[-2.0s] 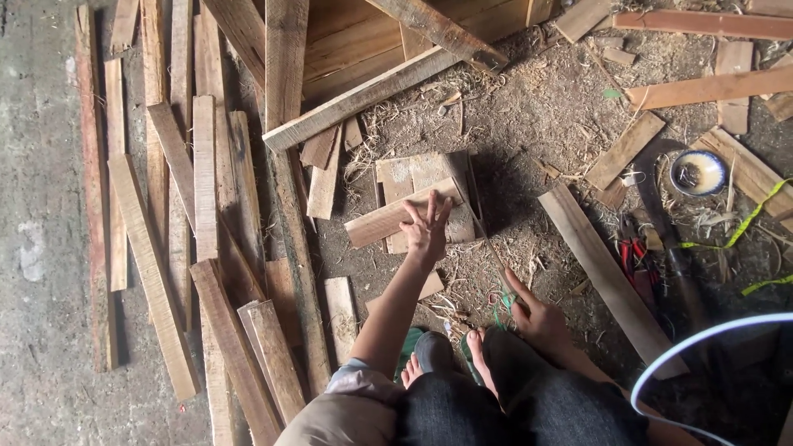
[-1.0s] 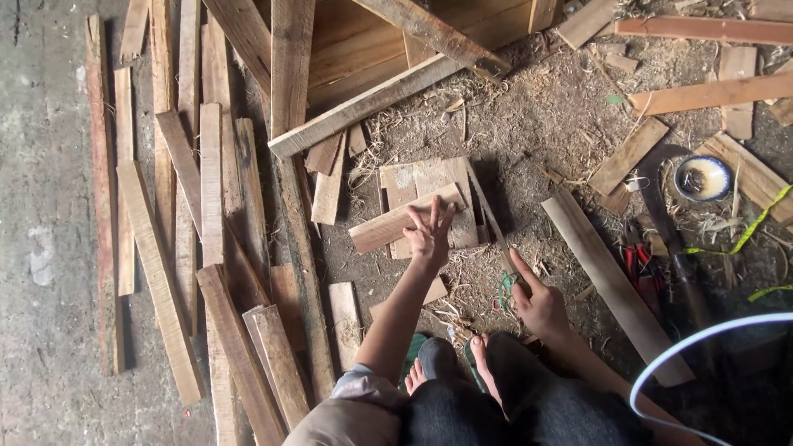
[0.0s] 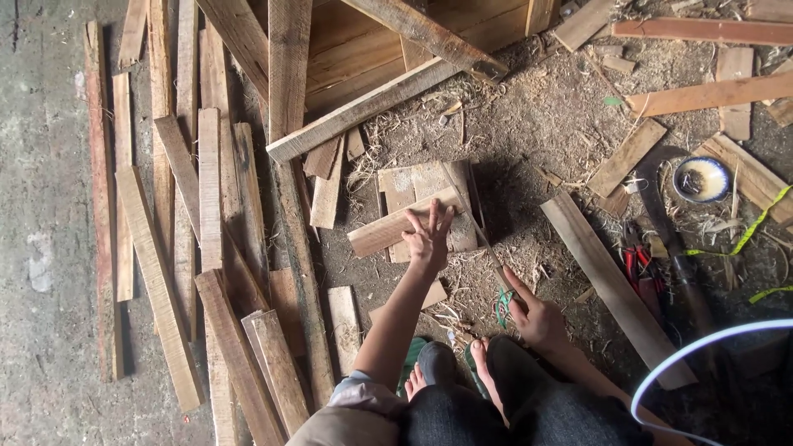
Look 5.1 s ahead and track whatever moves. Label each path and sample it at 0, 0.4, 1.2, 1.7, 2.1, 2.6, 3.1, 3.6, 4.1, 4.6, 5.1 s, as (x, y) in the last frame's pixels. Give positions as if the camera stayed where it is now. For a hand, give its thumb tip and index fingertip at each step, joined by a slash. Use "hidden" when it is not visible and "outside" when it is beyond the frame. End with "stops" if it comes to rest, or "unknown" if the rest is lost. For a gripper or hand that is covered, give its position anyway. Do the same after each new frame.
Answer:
hand saw: (488, 248) (486, 244) (481, 231) (484, 237) (499, 266) (493, 253) (483, 229) (531, 254) (504, 249) (518, 313) (518, 313)
short wide wooden board: (404, 222) (402, 221) (402, 220) (403, 220) (404, 221) (404, 220) (406, 223) (406, 222) (409, 248) (436, 290) (404, 353)
left hand: (433, 249)/(450, 212) (433, 248)/(451, 212) (433, 249)/(451, 212) (441, 253)/(452, 207) (438, 252)/(453, 207) (436, 249)/(453, 212) (435, 251)/(454, 212) (418, 235)/(439, 191) (419, 265)/(406, 234) (417, 319)/(409, 256) (403, 402)/(390, 307)
right hand: (514, 303)/(507, 273) (514, 303)/(506, 272) (502, 282)/(492, 251) (507, 294)/(504, 262) (526, 322)/(519, 291) (517, 312)/(510, 279) (494, 270)/(487, 240) (563, 337)/(564, 304) (545, 322)/(527, 300) (556, 237)/(490, 201) (455, 271)/(401, 238)

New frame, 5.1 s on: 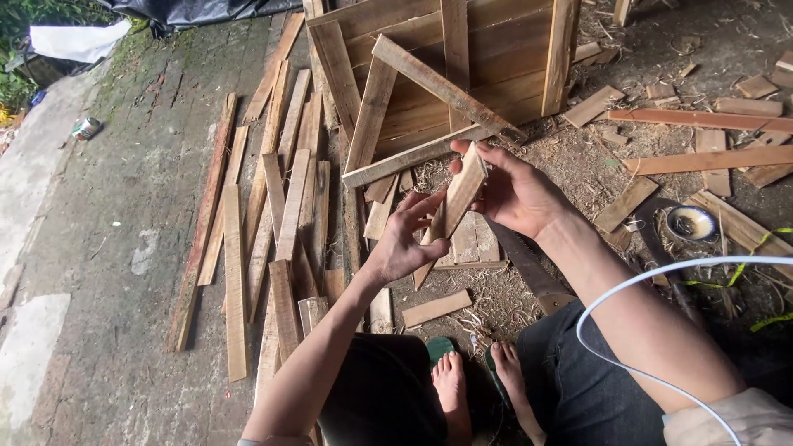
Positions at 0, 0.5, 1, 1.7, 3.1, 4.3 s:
short wide wooden board: (452, 211) (451, 196) (452, 201) (503, 177) (655, 390) hidden
left hand: (448, 244)/(446, 190) (432, 198)/(441, 193) (435, 194)/(442, 196) (469, 262)/(450, 195) (405, 258)/(411, 231) (363, 266)/(362, 248)
right hand: (483, 144)/(457, 147) (499, 141)/(492, 150) (506, 123)/(494, 150) (553, 108)/(520, 103) (640, 357)/(648, 382) (632, 305)/(634, 307)

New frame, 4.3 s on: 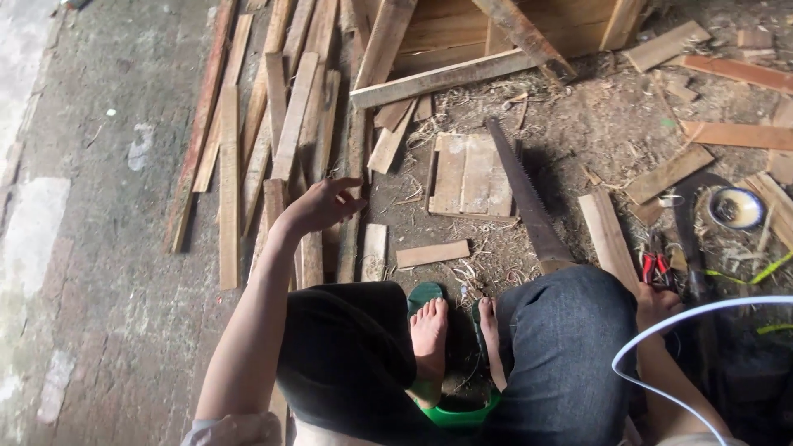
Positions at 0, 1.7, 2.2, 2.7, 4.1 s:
long wide pale plank: (616, 258) (609, 132) (611, 101) (617, 100) (603, 97)
narrow wooden slat: (311, 263) (317, 300) (315, 298) (311, 290) (432, 70)
narrow wooden slat: hidden (301, 291) (302, 293) (302, 284) (449, 58)
left hand: (362, 205)/(364, 183) (324, 330)/(300, 320) (330, 322)/(301, 322) (321, 326)/(306, 322) (485, 125)/(445, 82)
right hand: (647, 284)/(648, 286) (651, 89)/(625, 95) (634, 92)/(637, 88) (633, 93)/(630, 96) (613, 91)/(613, 85)

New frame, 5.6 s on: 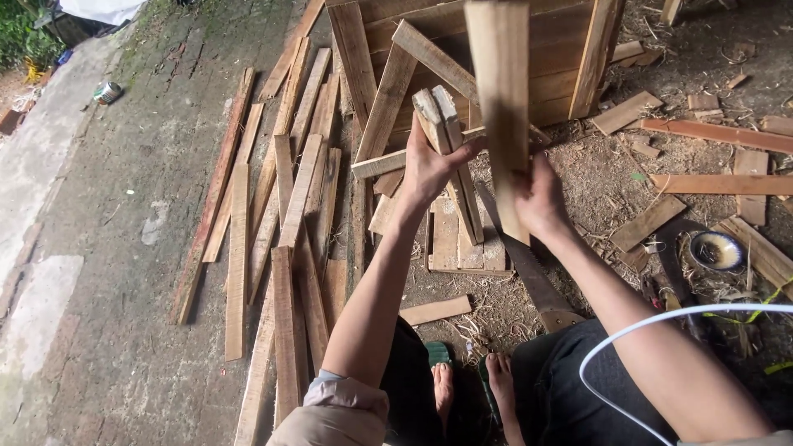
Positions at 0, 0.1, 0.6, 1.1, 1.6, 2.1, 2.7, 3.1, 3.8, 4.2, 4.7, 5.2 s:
hand saw: (530, 270) (530, 270) (530, 270) (532, 267) (537, 272) (621, 282) (771, 359) (750, 341) stops
long wide pale plank: (506, 118) (491, 135) (466, 150) (459, 149) (453, 157) (452, 163) (451, 163) (453, 161) (457, 156) (462, 151) (476, 162) (453, 166)
narrow wooden slat: (446, 161) (447, 160) (442, 165) (436, 167) (426, 180) (422, 186) (425, 185) (423, 185) (428, 179) (434, 177) (446, 185) (427, 185)
narrow wooden slat: (461, 159) (462, 158) (456, 161) (446, 160) (435, 172) (432, 177) (434, 177) (433, 176) (439, 171) (444, 170) (455, 177) (442, 173)
left hand: (479, 142)/(443, 108) (476, 149)/(446, 115) (484, 148)/(442, 114) (468, 140)/(417, 111) (456, 147)/(412, 125) (445, 151)/(407, 131) (443, 149)/(401, 128) (446, 151)/(404, 126) (451, 148)/(413, 126) (461, 149)/(426, 127) (472, 160)/(438, 133) (471, 184)/(424, 150)
right hand: (517, 176)/(518, 160) (505, 180)/(502, 163) (472, 209)/(470, 180) (567, 317)/(577, 331) (560, 359)/(568, 353) (623, 358)/(641, 367) outside outside (649, 377)/(679, 370) (652, 367)/(668, 362) (664, 326)/(665, 317) (421, 234)/(451, 153)

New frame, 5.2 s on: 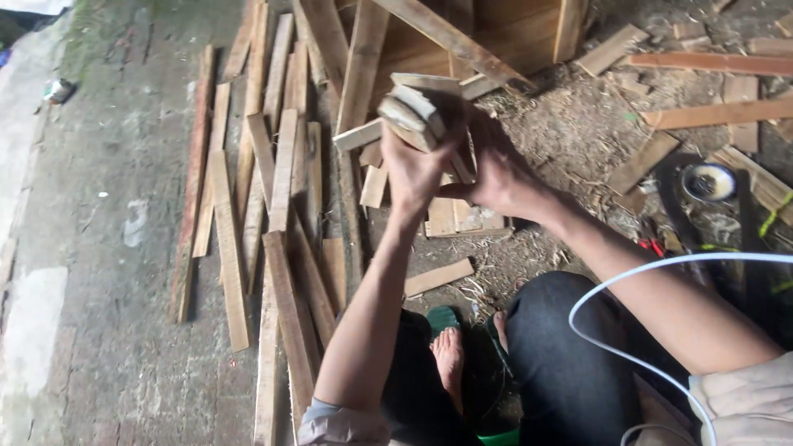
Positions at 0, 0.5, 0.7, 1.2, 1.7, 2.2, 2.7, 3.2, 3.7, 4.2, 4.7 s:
long wide pale plank: (446, 111) (487, 92) (567, 95) (540, 136) (545, 139) (566, 162) (574, 283) (544, 275) stops
narrow wooden slat: (419, 139) (461, 105) (552, 84) (520, 126) (426, 120) (336, 104) (430, 139) (499, 175) (544, 116) (416, 197) (369, 151)
narrow wooden slat: (434, 124) (477, 102) (562, 93) (527, 142) (443, 134) (357, 109) (439, 151) (504, 187) (562, 128) (468, 212) (533, 157)
left hand: (465, 133)/(411, 102) (473, 169)/(401, 79) (477, 202)/(432, 104) (413, 209)/(416, 137) (372, 212)/(367, 175) (349, 199)/(333, 150) (374, 201)/(366, 176) (426, 227)/(423, 196) (482, 244)/(466, 210) (467, 219)/(416, 194) (388, 205)/(362, 187)
right hand: (418, 193)/(441, 100) (448, 136)/(454, 124) (523, 95)/(554, 77) (572, 104)/(576, 93) (565, 110)/(546, 110) (623, 122)/(595, 120) (596, 259)/(592, 271) (543, 164)/(505, 155) (483, 166)/(498, 128) (451, 184)/(420, 159) (514, 146)/(523, 138)

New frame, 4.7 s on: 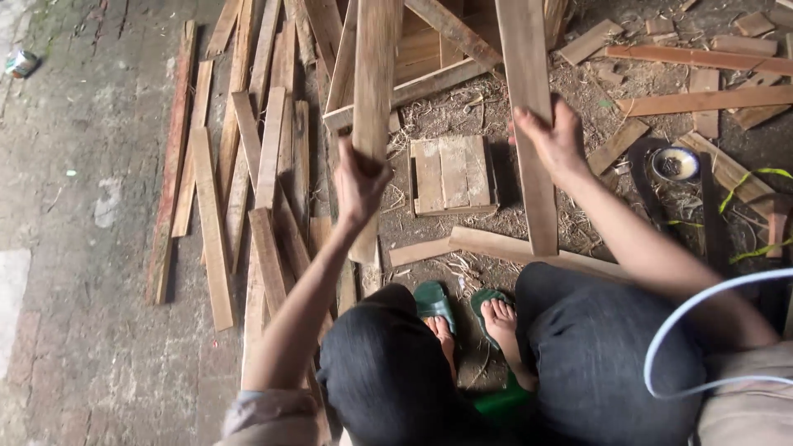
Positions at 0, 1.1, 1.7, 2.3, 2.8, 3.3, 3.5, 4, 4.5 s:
long wide pale plank: (545, 255) (545, 255) (545, 255) (545, 255) (545, 255) (545, 255) (545, 255) (541, 251) (528, 258)
narrow wooden slat: (373, 111) (377, 189) (326, 232) (311, 274) stops
narrow wooden slat: (530, 118) (531, 132) (525, 144) (522, 215) (525, 229) (518, 237) (519, 235) (521, 233) (521, 247)
left hand: (390, 167)/(365, 148) (394, 220)/(376, 216) (342, 248)/(323, 244) (326, 275)/(303, 270) (378, 260)/(380, 244) (445, 252)/(459, 229) (444, 249)/(456, 229) (450, 265)/(456, 236) (449, 267)/(448, 258)
right hand: (513, 106)/(521, 101) (516, 152)/(530, 145) (506, 156)/(525, 140) (504, 223)/(516, 203) (510, 241)/(522, 224) (502, 248)/(524, 231) (504, 245)/(526, 228) (507, 245)/(529, 230) (479, 317)/(478, 305)

